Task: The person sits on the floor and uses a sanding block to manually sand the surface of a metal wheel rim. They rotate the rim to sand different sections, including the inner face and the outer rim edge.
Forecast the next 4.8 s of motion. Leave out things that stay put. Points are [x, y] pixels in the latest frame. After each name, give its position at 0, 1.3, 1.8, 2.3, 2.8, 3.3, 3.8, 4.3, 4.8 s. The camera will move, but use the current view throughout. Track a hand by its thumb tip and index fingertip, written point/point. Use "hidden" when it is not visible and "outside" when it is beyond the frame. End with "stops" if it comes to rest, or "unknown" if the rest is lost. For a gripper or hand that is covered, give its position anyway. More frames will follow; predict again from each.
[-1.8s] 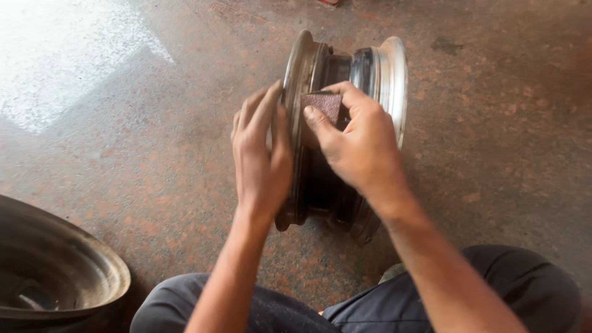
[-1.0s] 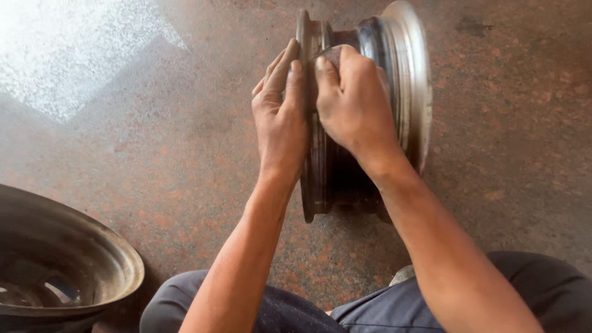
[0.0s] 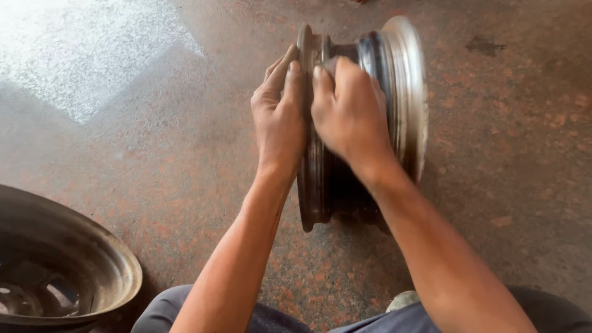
small reddish-brown sanding block: [330, 72] [330, 75] [332, 102] [330, 76] [332, 110] [332, 70] [329, 98] [327, 70] [323, 112]
left hand: [297, 69]/[299, 48] [297, 69]/[301, 48] [296, 64]/[299, 46] [294, 72]/[297, 53] [297, 69]/[299, 50] [297, 81]/[298, 61] [299, 86]/[298, 64] [296, 90]/[294, 68] [293, 87]/[292, 65]
right hand: [319, 76]/[319, 94] [321, 80]/[321, 96] [320, 99]/[317, 105] [321, 80]/[325, 94] [318, 99]/[319, 106] [323, 75]/[329, 94] [315, 90]/[319, 99] [317, 75]/[328, 87] [309, 104]/[312, 107]

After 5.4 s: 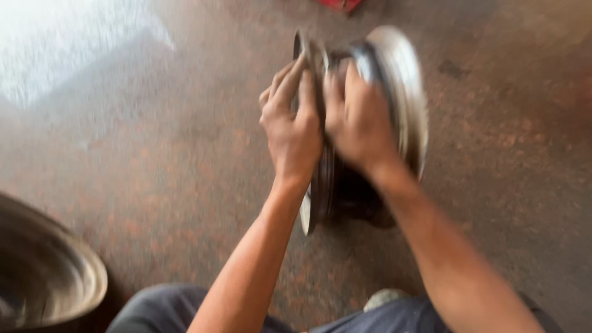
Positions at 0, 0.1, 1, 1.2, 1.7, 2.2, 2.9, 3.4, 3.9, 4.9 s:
silver and black metal wheel rim: [361, 130] [358, 134] [362, 126] [356, 125] [360, 136] [358, 127] [359, 116] [358, 121] [352, 115] [350, 120]
small reddish-brown sanding block: [339, 76] [337, 128] [342, 67] [339, 106] [339, 79] [342, 88] [343, 92] [339, 81] [333, 121] [332, 115]
left hand: [307, 80]/[306, 59] [306, 79]/[306, 59] [310, 82]/[309, 58] [305, 88]/[303, 65] [310, 101]/[305, 75] [311, 114]/[306, 86] [308, 105]/[305, 77] [307, 77]/[304, 54] [301, 75]/[299, 56] [304, 78]/[300, 60]
right hand: [327, 80]/[332, 94] [328, 121]/[327, 123] [331, 74]/[332, 88] [329, 104]/[328, 108] [329, 78]/[332, 94] [333, 88]/[335, 108] [330, 93]/[330, 105] [329, 92]/[330, 107] [322, 115]/[324, 116] [320, 110]/[328, 111]

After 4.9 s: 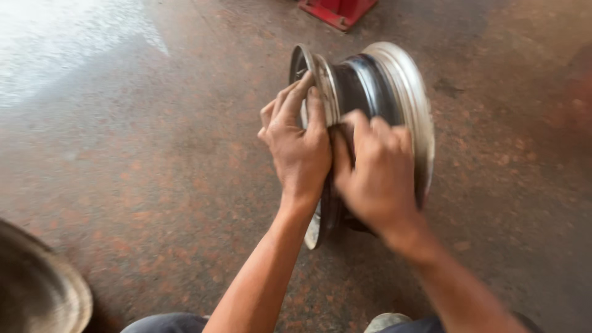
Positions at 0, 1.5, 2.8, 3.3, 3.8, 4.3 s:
silver and black metal wheel rim: [362, 141] [354, 142] [350, 145] [353, 158] [363, 164] [373, 161]
small reddish-brown sanding block: [344, 135] [349, 160] [346, 108] [369, 93] [397, 74] [407, 83]
left hand: [316, 95]/[311, 76] [327, 121]/[313, 81] [324, 132]/[313, 92] [325, 130]/[314, 94] [388, 210]/[339, 160] [405, 212]/[345, 148]
right hand: [332, 130]/[340, 131] [339, 161]/[347, 148] [342, 113]/[343, 95] [356, 189]/[348, 156] [390, 85]/[399, 71] [405, 89]/[403, 86]

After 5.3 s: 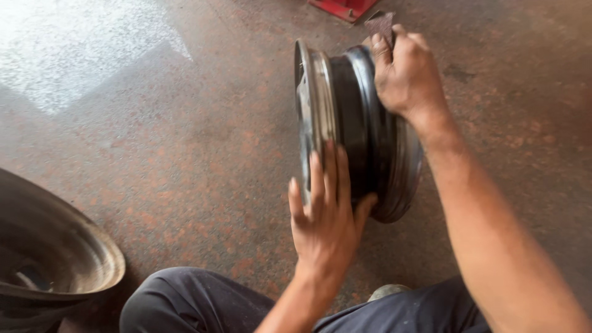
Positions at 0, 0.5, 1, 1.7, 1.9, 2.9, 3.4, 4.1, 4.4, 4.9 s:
silver and black metal wheel rim: [359, 130] [360, 124] [349, 120] [351, 142] [342, 143] [333, 133] [333, 136] [327, 133] [331, 138] [335, 142]
small reddish-brown sanding block: [381, 29] [379, 21] [360, 82] [309, 114] [299, 124] [297, 98] [299, 135] [292, 133] [290, 134] [294, 101]
left hand: [379, 196]/[336, 149] [371, 189]/[336, 151] [323, 171]/[319, 173] [319, 149]/[312, 132] [315, 152]/[308, 132] [316, 161]/[306, 137] [316, 165]/[303, 144] [309, 168]/[302, 152] [310, 170]/[304, 155] [317, 182]/[308, 165]
right hand: [378, 38]/[376, 48] [374, 25]/[377, 35] [353, 90]/[360, 75] [324, 123]/[313, 101] [328, 134]/[300, 113] [334, 124]/[311, 109] [315, 139]/[300, 120] [319, 146]/[298, 126] [318, 145]/[296, 123] [325, 122]/[299, 98]

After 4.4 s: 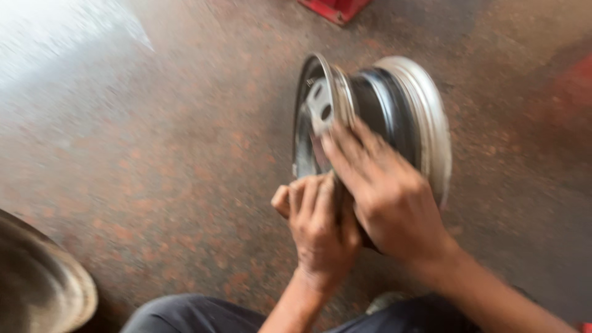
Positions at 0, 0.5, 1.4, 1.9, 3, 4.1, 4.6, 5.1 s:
silver and black metal wheel rim: [371, 154] [375, 159] [371, 157] [377, 158] [379, 147] [373, 155] [383, 163] [384, 164]
small reddish-brown sanding block: [324, 146] [328, 107] [323, 103] [339, 166] [329, 110] [324, 113] [338, 169] [324, 118]
left hand: [342, 189]/[336, 171] [351, 203]/[342, 183] [346, 214]/[340, 202] [351, 231]/[343, 214] [345, 226]/[343, 217] [356, 222]/[345, 205] [364, 239]/[348, 212] [362, 247]/[354, 233]
right hand: [358, 161]/[333, 134] [363, 135]/[336, 104] [367, 141]/[335, 111] [369, 195]/[345, 155] [329, 141]/[334, 114] [333, 146]/[334, 118] [350, 182]/[347, 152] [332, 143]/[332, 121]

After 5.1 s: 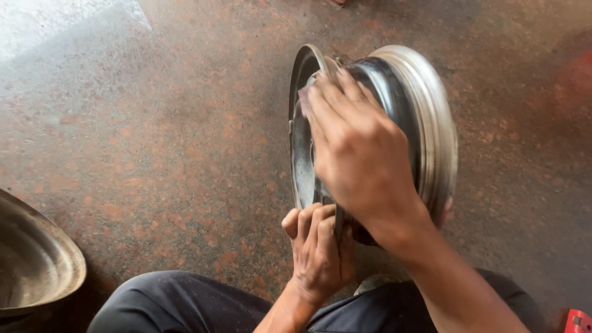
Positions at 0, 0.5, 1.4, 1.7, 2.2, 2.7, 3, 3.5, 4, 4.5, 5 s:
silver and black metal wheel rim: [373, 148] [367, 150] [368, 151] [367, 155] [362, 156] [368, 153] [365, 138] [359, 131] stops
small reddish-brown sanding block: [310, 100] [316, 153] [314, 110] [314, 102] [313, 142] [311, 89] [319, 92] [317, 142] [305, 97] [304, 130] [322, 114]
left hand: [351, 231]/[342, 217] [353, 234]/[339, 212] [349, 234]/[346, 224] [352, 239]/[347, 226] [347, 238]/[341, 223] [350, 240]/[346, 229] [348, 220]/[340, 206] [358, 198]/[338, 163] [354, 195]/[341, 169] [352, 201]/[341, 177] [342, 201]/[337, 189]
right hand: [318, 126]/[318, 104] [322, 162]/[323, 132] [328, 133]/[330, 105] [323, 124]/[322, 98] [320, 154]/[322, 128] [318, 109]/[319, 87] [326, 123]/[330, 95] [326, 153]/[322, 125] [317, 125]/[313, 99] [313, 142]/[303, 107] [324, 123]/[324, 96]

